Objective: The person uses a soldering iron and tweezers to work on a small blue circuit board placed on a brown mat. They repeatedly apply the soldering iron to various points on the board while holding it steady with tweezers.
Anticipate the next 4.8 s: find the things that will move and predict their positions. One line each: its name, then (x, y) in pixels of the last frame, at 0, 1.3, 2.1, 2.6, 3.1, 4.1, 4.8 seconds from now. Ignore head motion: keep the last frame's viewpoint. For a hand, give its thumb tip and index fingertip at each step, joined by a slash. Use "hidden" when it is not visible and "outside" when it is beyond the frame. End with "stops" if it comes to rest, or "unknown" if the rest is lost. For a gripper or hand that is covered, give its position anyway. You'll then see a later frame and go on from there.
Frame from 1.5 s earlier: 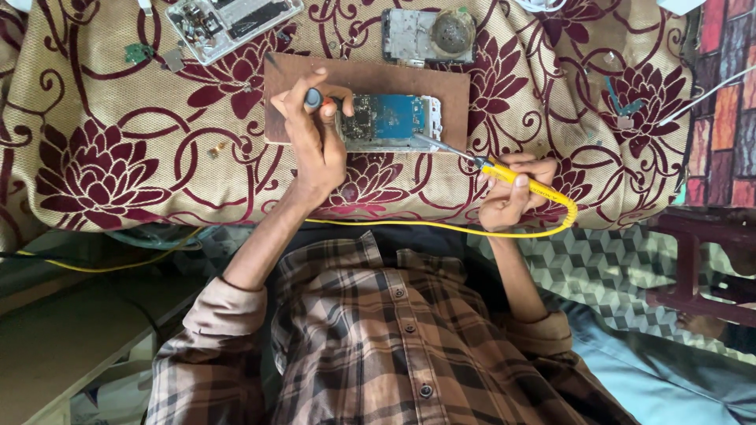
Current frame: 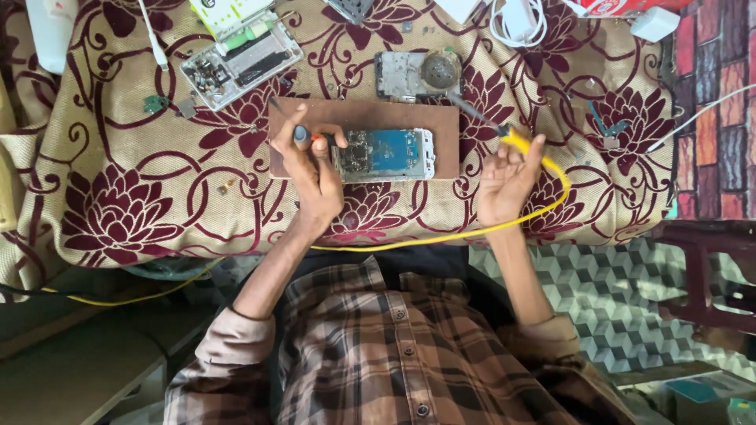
yellow soldering iron: (513, 139) (497, 102) (501, 109) (506, 109) (508, 105) (503, 94) (496, 101)
right hand: (547, 135)/(518, 132) (518, 96)/(497, 101) (522, 106)/(513, 100) (527, 110)/(518, 96) (526, 105)/(522, 92) (515, 90)/(506, 84) (514, 93)/(501, 90)

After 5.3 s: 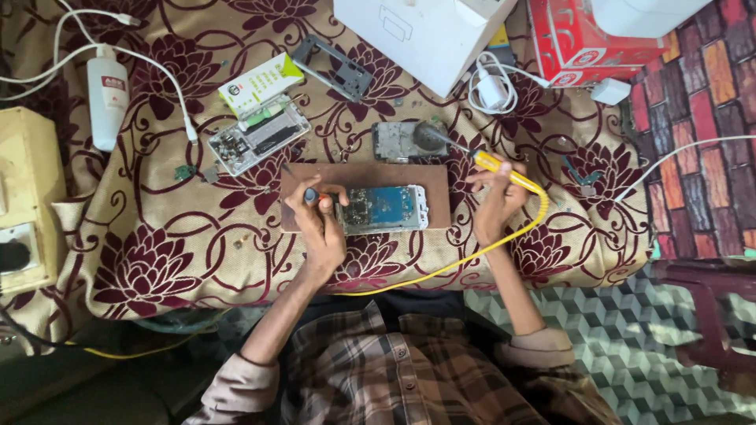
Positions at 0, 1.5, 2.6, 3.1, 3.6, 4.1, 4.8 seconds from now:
yellow soldering iron: (487, 162) (483, 217) (481, 215) (482, 214) (489, 213) (484, 216) (478, 208)
right hand: (508, 158)/(490, 153) (512, 210)/(488, 208) (508, 207)/(490, 212) (508, 205)/(490, 211) (519, 209)/(496, 209) (513, 210)/(496, 214) (503, 194)/(497, 209)

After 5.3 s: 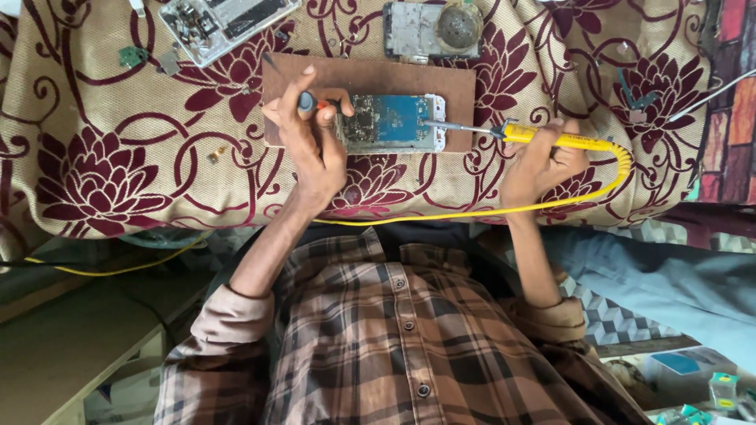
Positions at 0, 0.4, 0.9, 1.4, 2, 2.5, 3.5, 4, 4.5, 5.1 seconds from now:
yellow soldering iron: (517, 133) (510, 141) (484, 136) (467, 131) (465, 132) (449, 139) (447, 139) (447, 141) (453, 142) (456, 146)
grey and orange screwdrivers: (310, 102) (304, 100) (309, 108) (291, 100) (302, 105) stops
left hand: (321, 101)/(313, 68) (323, 99)/(305, 64) (320, 101)/(307, 68) (302, 97)/(296, 70) (316, 105)/(308, 78) (316, 108)/(307, 81) (316, 106)/(305, 80) (317, 108)/(306, 80) (316, 110)/(307, 78) (319, 108)/(312, 76)
right hand: (553, 122)/(537, 141) (545, 136)/(508, 145) (514, 144)/(494, 132) (496, 134)/(492, 121) (488, 141)/(488, 127) (468, 146)/(465, 138) (472, 142)/(465, 135) (473, 143)/(465, 137) (477, 147)/(473, 138) (478, 148)/(477, 141)

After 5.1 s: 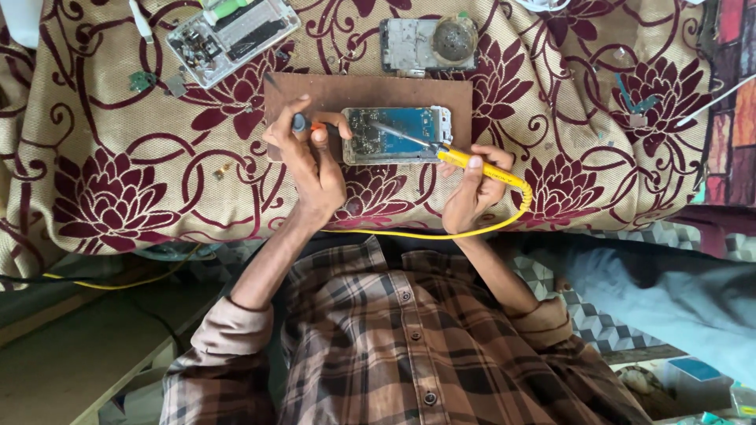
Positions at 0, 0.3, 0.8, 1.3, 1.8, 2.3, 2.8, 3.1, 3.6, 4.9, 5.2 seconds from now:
yellow soldering iron: (454, 157) (464, 154) (456, 157) (457, 150) (458, 149) (458, 150) (473, 150) (471, 160) (461, 168) (427, 81) (431, 71)
right hand: (476, 158)/(474, 151) (491, 158)/(485, 149) (480, 159)/(474, 154) (482, 147)/(478, 153) (486, 146)/(477, 148) (483, 151)/(475, 153) (506, 153)/(496, 148) (502, 158)/(493, 158) (488, 168)/(486, 168) (417, 67)/(445, 84) (424, 59)/(440, 65)

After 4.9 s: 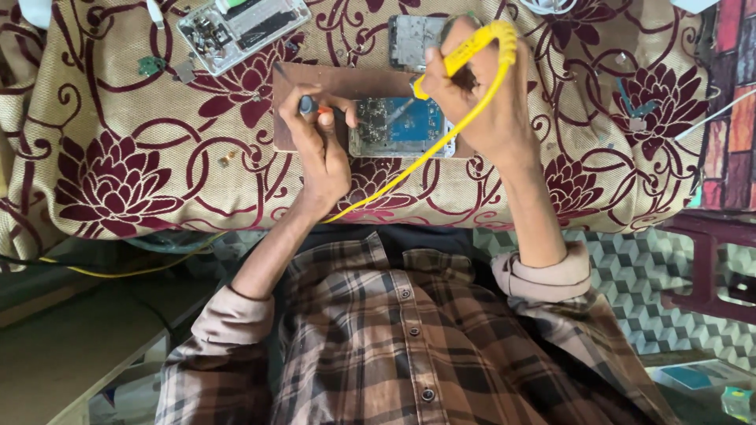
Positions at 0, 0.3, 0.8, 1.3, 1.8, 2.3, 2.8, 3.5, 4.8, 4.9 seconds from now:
yellow soldering iron: (437, 71) (442, 61) (465, 82) (461, 73) (463, 75) (484, 127) (477, 152) (466, 158) stops
right hand: (428, 56)/(455, 74) (436, 48)/(451, 55) (464, 50)/(483, 73) (463, 36)/(480, 65) (455, 43)/(466, 73) (515, 108)/(491, 124) (500, 155)/(488, 158) (484, 160)/(481, 166) (480, 165)/(479, 168) (479, 167)/(478, 170)

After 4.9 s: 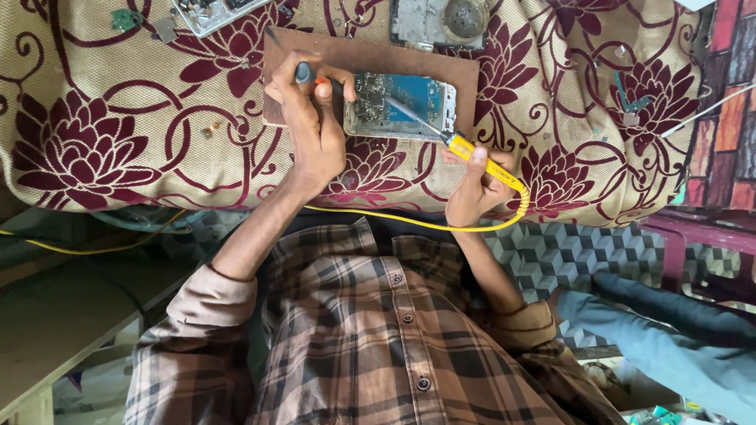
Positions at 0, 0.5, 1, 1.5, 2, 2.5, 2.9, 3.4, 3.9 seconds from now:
yellow soldering iron: (462, 148) (454, 158) (455, 153) (463, 118) (458, 133) (480, 134) (474, 138) (463, 126) (458, 108)
right hand: (478, 152)/(476, 156) (469, 165)/(473, 167) (471, 158)/(471, 161) (488, 103)/(484, 128) (485, 123)/(482, 149) (510, 129)/(498, 132) (504, 133)/(493, 142) (488, 112)/(488, 135) (464, 82)/(472, 112)

